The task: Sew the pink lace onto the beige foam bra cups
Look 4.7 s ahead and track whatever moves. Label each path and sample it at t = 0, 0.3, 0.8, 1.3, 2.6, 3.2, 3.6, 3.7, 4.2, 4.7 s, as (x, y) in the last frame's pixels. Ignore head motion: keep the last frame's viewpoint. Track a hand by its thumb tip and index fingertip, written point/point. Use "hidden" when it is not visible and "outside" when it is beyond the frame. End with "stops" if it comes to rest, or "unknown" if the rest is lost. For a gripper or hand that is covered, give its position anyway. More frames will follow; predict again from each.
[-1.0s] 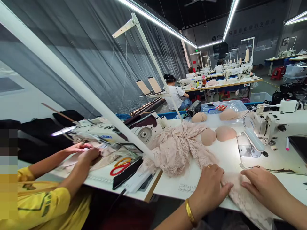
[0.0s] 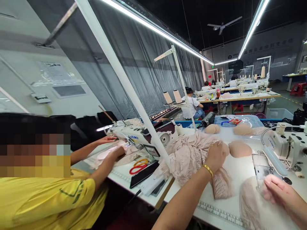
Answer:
pink lace piece: (252, 203) (257, 204) (254, 214) (258, 195) (266, 189) (268, 183) (271, 183) (271, 183) (268, 180) (260, 194)
beige foam bra cup: (224, 149) (225, 149) (258, 192) (260, 178) (268, 178) (269, 177) (271, 176) (271, 177) (267, 173) (268, 199)
left hand: (227, 155)/(227, 151) (222, 147)/(224, 145) (255, 182)/(250, 177) (251, 177)/(250, 176) (261, 186)/(260, 189) (266, 185)/(264, 184) (265, 179)/(264, 181) (264, 178)/(264, 180) (256, 172)/(262, 173) (261, 197)/(269, 200)
right hand: (264, 178)/(267, 192) (265, 178)/(264, 190) (264, 182)/(263, 189) (276, 186)/(268, 184) (285, 193)/(270, 189) (281, 185)/(275, 189) (283, 185)/(279, 190) (283, 184)/(280, 190) (281, 183)/(280, 189) (275, 215)/(273, 193)

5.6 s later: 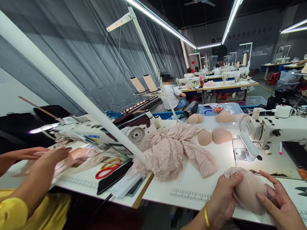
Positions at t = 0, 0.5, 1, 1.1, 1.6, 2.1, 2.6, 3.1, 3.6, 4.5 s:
pink lace piece: (246, 187) (248, 186) (259, 199) (253, 191) (248, 181) (249, 182) (251, 178) (248, 169) (249, 167) (249, 164)
beige foam bra cup: (250, 191) (253, 191) (261, 194) (255, 180) (247, 167) (247, 165) (247, 162) (244, 156) (247, 158) (247, 161)
left hand: (242, 172)/(248, 171) (247, 173)/(250, 170) (251, 212)/(254, 205) (243, 193)/(243, 197) (240, 177)/(240, 179) (241, 174)/(241, 177) (237, 168)/(238, 171) (235, 162)/(234, 164) (235, 159)/(237, 164) (242, 167)/(243, 161)
right hand: (260, 189)/(258, 170) (261, 185)/(261, 168) (260, 183)/(255, 174) (255, 173)/(253, 176) (256, 162)/(249, 166) (256, 161)/(249, 165) (258, 163)/(252, 166) (256, 172)/(249, 173) (260, 165)/(253, 167) (261, 162)/(252, 156)

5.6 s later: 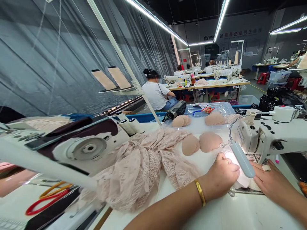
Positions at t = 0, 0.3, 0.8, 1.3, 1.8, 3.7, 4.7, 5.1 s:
pink lace piece: (242, 176) (242, 175) (242, 175) (243, 175) (243, 175) (226, 148) stops
beige foam bra cup: (242, 174) (242, 175) (242, 175) (243, 176) (243, 176) (231, 148) stops
pink lace piece: hidden hidden hidden hidden hidden (210, 201) (210, 226) (213, 228)
left hand: (231, 173)/(232, 179) (233, 171)/(232, 178) (233, 173)/(234, 177) (233, 176)/(236, 177) (233, 177)/(238, 176) outside (203, 226)/(206, 213) (209, 200)/(203, 213)
right hand: (259, 173)/(245, 173) (255, 172)/(241, 166) (257, 171)/(251, 167) (258, 170)/(249, 166) (257, 171)/(249, 166) (249, 194)/(243, 188) (210, 210)/(209, 219) (219, 216)/(216, 196)

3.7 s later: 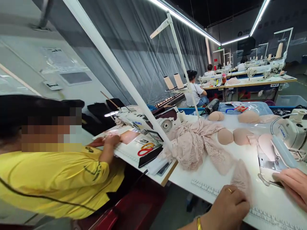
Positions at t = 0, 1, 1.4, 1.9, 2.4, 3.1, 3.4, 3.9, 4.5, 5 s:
pink lace piece: (241, 179) (242, 194) (246, 193) (243, 190) (254, 162) (262, 176) (266, 172) (254, 163) (258, 157) (259, 157)
beige foam bra cup: (243, 136) (243, 136) (243, 136) (243, 136) (243, 134) (254, 172) (263, 173) (252, 161) (266, 168) (268, 169)
left hand: (246, 210)/(247, 209) (235, 193)/(238, 185) (244, 173)/(237, 182) (238, 163)/(228, 178) (246, 140)/(244, 134) (250, 167)/(251, 162) (271, 194)/(276, 164) (236, 158)/(238, 159) (259, 172)/(258, 174) (264, 173)/(261, 174)
right hand: (281, 187)/(274, 180) (243, 182)/(241, 189) (253, 185)/(248, 175) (269, 191)/(259, 184) (263, 166)/(264, 180) (272, 166)/(261, 171) (261, 180)/(260, 189) (278, 177)/(271, 174) (285, 177)/(268, 172) (284, 175)/(274, 176)

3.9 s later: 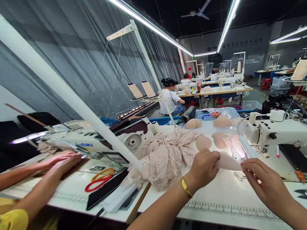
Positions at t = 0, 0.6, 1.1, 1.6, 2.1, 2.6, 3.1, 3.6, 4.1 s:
pink lace piece: (229, 164) (234, 158) (234, 157) (241, 166) (243, 166) (243, 164) (231, 162) (237, 195) (244, 200)
beige foam bra cup: (228, 162) (241, 162) (242, 162) (244, 163) (245, 162) (244, 159) (238, 162) (241, 200) (246, 206)
left hand: (215, 163)/(217, 164) (236, 171)/(235, 173) (240, 171)/(237, 173) (243, 168)/(240, 169) (240, 161)/(239, 165) (239, 161)/(239, 163) (250, 196)/(250, 188) (240, 195)/(243, 183) (234, 184)/(236, 180)
right hand: (248, 171)/(243, 170) (254, 170)/(243, 169) (253, 169)/(247, 171) (254, 167)/(254, 175) (256, 167)/(252, 174) (255, 166)/(250, 171) (246, 165)/(242, 160) (251, 197)/(244, 183) (256, 193)/(254, 172)

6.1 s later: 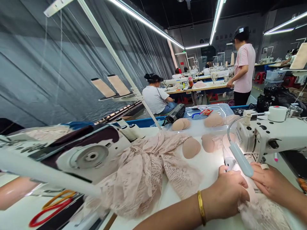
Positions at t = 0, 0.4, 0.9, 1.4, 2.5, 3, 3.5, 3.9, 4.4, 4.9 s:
pink lace piece: (259, 210) (260, 210) (254, 202) (251, 198) (242, 180) (236, 169) (245, 179) (242, 173) (240, 169) (239, 168)
beige foam bra cup: (249, 187) (250, 188) (245, 178) (239, 169) (239, 171) (238, 171) (245, 180) (243, 173) (241, 170) (239, 169)
left hand: (245, 207)/(246, 209) (247, 209)/(249, 210) (236, 191)/(238, 194) (229, 185)/(233, 187) (231, 179)/(234, 173) (238, 212)/(234, 185) (230, 184)/(237, 187) (228, 173)/(240, 177) (231, 173)/(240, 173) (229, 172)/(236, 174)

